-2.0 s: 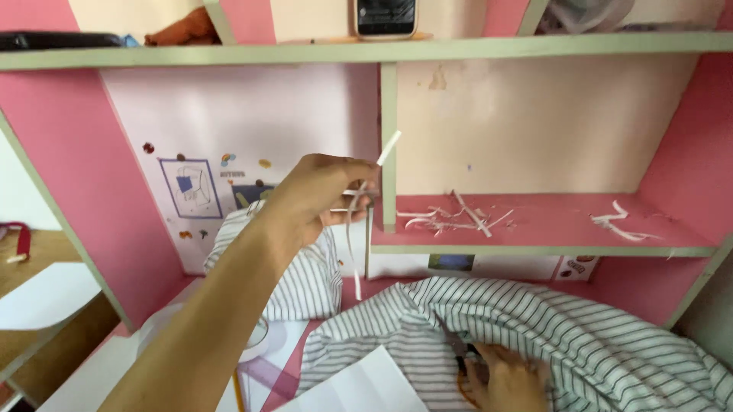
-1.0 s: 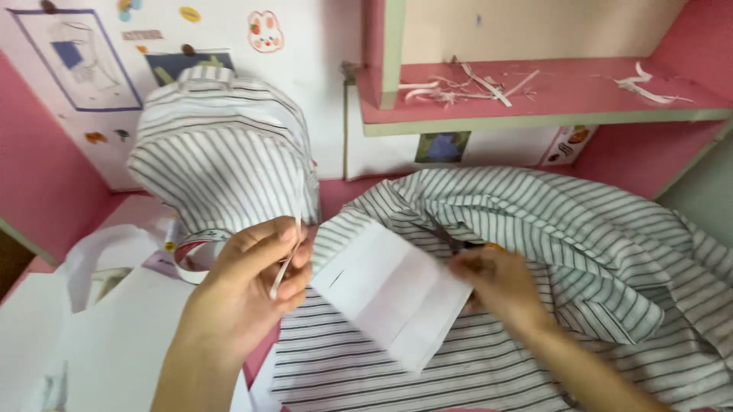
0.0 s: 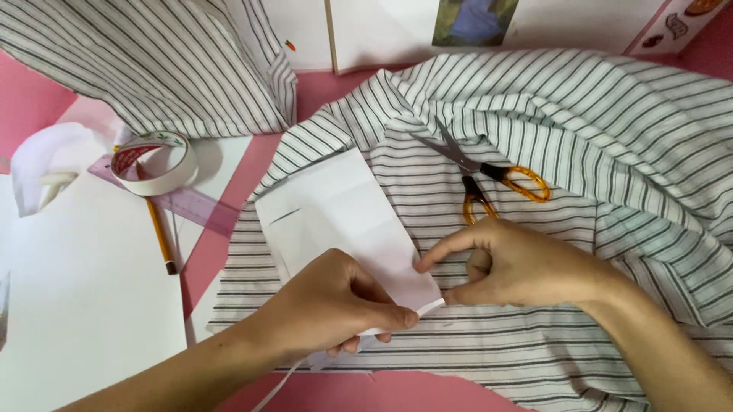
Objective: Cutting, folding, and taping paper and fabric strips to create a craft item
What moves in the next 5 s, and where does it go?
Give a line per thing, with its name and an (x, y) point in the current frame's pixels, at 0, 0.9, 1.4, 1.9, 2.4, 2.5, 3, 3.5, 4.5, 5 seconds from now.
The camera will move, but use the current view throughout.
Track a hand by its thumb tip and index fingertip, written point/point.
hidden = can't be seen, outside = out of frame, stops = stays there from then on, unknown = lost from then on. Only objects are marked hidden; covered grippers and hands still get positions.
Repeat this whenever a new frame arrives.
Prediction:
thin white tape strip: (366, 333) (364, 323) (363, 322) (364, 320) (364, 317) (364, 318) (364, 315) (365, 316) (367, 326) (369, 325)
left hand: (418, 320)/(397, 339) (415, 319)/(385, 330) (413, 320)/(392, 333) (414, 321)/(403, 324) (414, 319)/(395, 328) (416, 321)/(399, 326) (416, 313)/(394, 326) (411, 319)/(408, 319) (401, 321)/(389, 339) (401, 328)/(394, 329)
right hand: (441, 302)/(415, 279) (434, 294)/(413, 279) (430, 289)/(412, 279) (426, 286)/(411, 280) (429, 285)/(412, 280) (429, 287)/(411, 280) (430, 287)/(411, 279) (425, 290)/(411, 283) (421, 306)/(414, 286) (423, 307)/(415, 287)

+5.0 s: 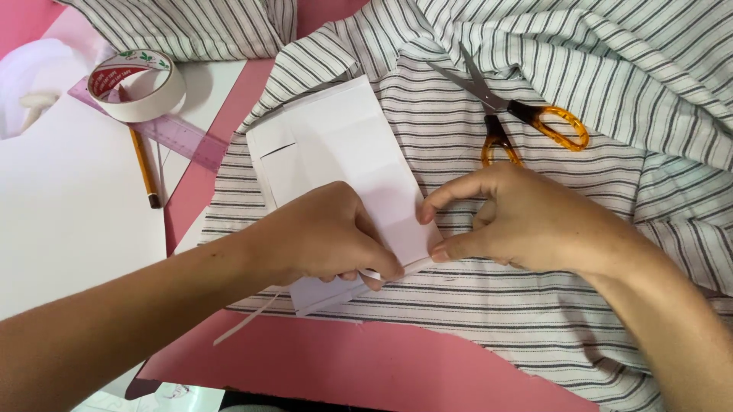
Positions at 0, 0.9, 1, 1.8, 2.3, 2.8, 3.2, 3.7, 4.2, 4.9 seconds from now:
thin white tape strip: (365, 272) (365, 276) (365, 273) (336, 299) (317, 316) (299, 313) (302, 309) (296, 313) (268, 331) (232, 335)
left hand: (400, 277)/(392, 278) (399, 281)/(389, 277) (398, 281)/(387, 277) (408, 277)/(346, 287) (360, 298)/(295, 314) (302, 310)/(285, 329) (299, 308)/(275, 331) (280, 317)/(264, 338) (259, 326)/(241, 350) (266, 328)/(258, 340)
right hand: (428, 258)/(421, 236) (430, 242)/(412, 233) (426, 243)/(410, 230) (409, 271)/(401, 267) (402, 278)/(394, 263) (404, 275)/(399, 263) (404, 273)/(400, 262) (404, 272)/(400, 263) (430, 261)/(397, 238) outside/(273, 318)

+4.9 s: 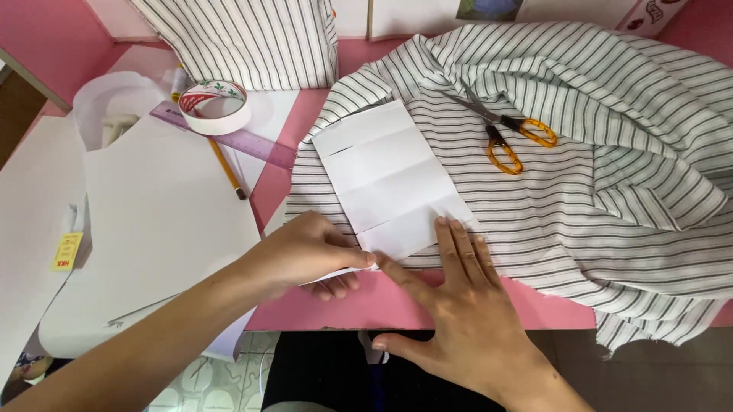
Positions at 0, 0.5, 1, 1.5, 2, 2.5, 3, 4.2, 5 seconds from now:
thin white tape strip: (349, 270) (363, 265) (379, 236) (400, 228) (407, 224) (405, 224) (407, 231) (408, 237) (376, 157)
orange-handled scissors: (497, 121) (497, 121) (497, 121) (497, 121) (501, 129) (550, 234) (488, 327) (467, 342) (534, 169)
left hand: (377, 260)/(367, 274) (359, 273)/(367, 244) (391, 229)/(395, 239) (404, 220)/(409, 218) (406, 223)/(410, 222) (411, 218)/(408, 222) (412, 222)/(406, 230) (412, 225)/(408, 227) (367, 135)/(378, 128)
right hand: (376, 341)/(380, 254) (373, 334)/(380, 250) (375, 336)/(384, 246) (519, 160)/(519, 132) (507, 165)/(520, 125) (566, 262)/(538, 236) (510, 358)/(493, 306) (479, 361)/(474, 331) (547, 180)/(520, 168)

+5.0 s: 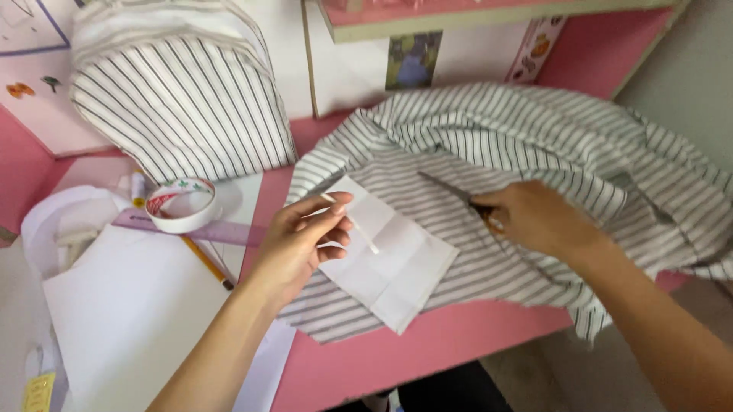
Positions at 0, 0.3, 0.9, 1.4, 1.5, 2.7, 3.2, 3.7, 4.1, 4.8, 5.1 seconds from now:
thin white tape strip: (353, 224) (309, 191) (375, 232) (374, 252) (368, 250) (378, 258) (365, 243) (350, 216) (308, 189) (285, 175) (325, 184)
creased white paper sheet: (384, 254) (384, 254) (384, 254) (384, 254) (384, 254) (384, 254) (384, 254) (384, 254) (384, 254) (368, 265) (398, 297)
orange-handled scissors: (479, 204) (455, 196) (476, 204) stops
left hand: (343, 208)/(348, 199) (317, 195)/(316, 180) (349, 241)/(363, 203) (359, 251)/(367, 243) (361, 241)/(364, 236) (380, 248)/(378, 243) (366, 243)/(363, 248) (346, 217)/(350, 219) (299, 182)/(309, 191) (307, 219)/(291, 146) (339, 237)/(329, 158)
right hand: (494, 213)/(470, 207) (444, 214)/(434, 201) (407, 241)/(394, 236) (397, 254)/(392, 255) (395, 257)/(390, 257) (387, 262)/(386, 270) (386, 257)/(367, 253) (377, 264)/(366, 211) (381, 281)/(363, 240) (397, 257)/(381, 199) (397, 226)/(388, 194)

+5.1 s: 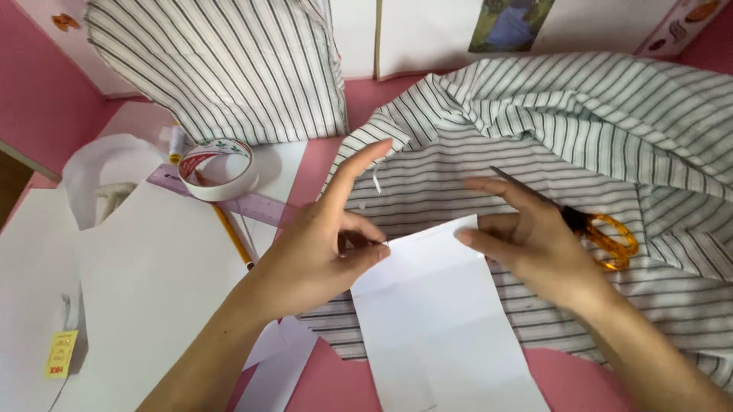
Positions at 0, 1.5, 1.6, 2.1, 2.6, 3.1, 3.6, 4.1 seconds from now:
thin white tape strip: (376, 180) (430, 255) (431, 259) (427, 261) (426, 262) (423, 265) (425, 259) (426, 259)
creased white paper sheet: (447, 332) (406, 358) (405, 361) (412, 360) (415, 362) (422, 358) (418, 351) (403, 357)
left hand: (384, 251)/(386, 144) (428, 260)/(417, 274) (428, 262)/(418, 276) (422, 264)/(413, 278) (423, 264)/(414, 279) (426, 265)/(420, 276) (419, 264)/(424, 269) (419, 264)/(409, 259)
right hand: (461, 240)/(455, 193) (442, 269)/(424, 270) (440, 271)/(419, 276) (438, 271)/(416, 273) (437, 272)/(416, 273) (438, 257)/(424, 269) (441, 256)/(428, 264) (448, 265)/(438, 257)

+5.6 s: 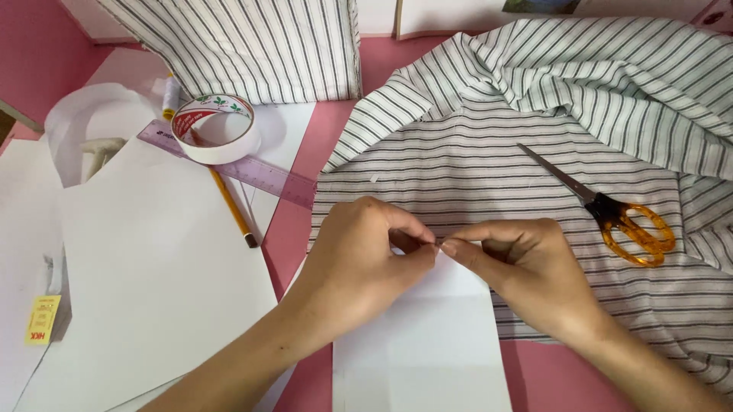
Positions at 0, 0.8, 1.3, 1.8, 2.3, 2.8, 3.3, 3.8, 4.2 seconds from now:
creased white paper sheet: (416, 349) (430, 330) (428, 331) (429, 334) (423, 347) (455, 336) (510, 258) (535, 228) (540, 193)
orange-handled scissors: (604, 208) (604, 208) (604, 208) (604, 208) (604, 208) (604, 208) (643, 213) (642, 225) outside
left hand: (428, 251)/(438, 254) (395, 234)/(414, 238) (394, 232)/(413, 234) (414, 196)/(415, 179) (405, 237)/(438, 243) (407, 266)/(421, 242) (401, 201)/(418, 164) (436, 249)/(442, 172) (427, 226)/(441, 164)
right hand: (448, 248)/(439, 244) (472, 225)/(468, 227) (472, 225)/(467, 226) (469, 225)/(465, 226) (456, 233)/(446, 236) (485, 206)/(475, 207) (633, 221)/(627, 192) (645, 257)/(632, 207) outside

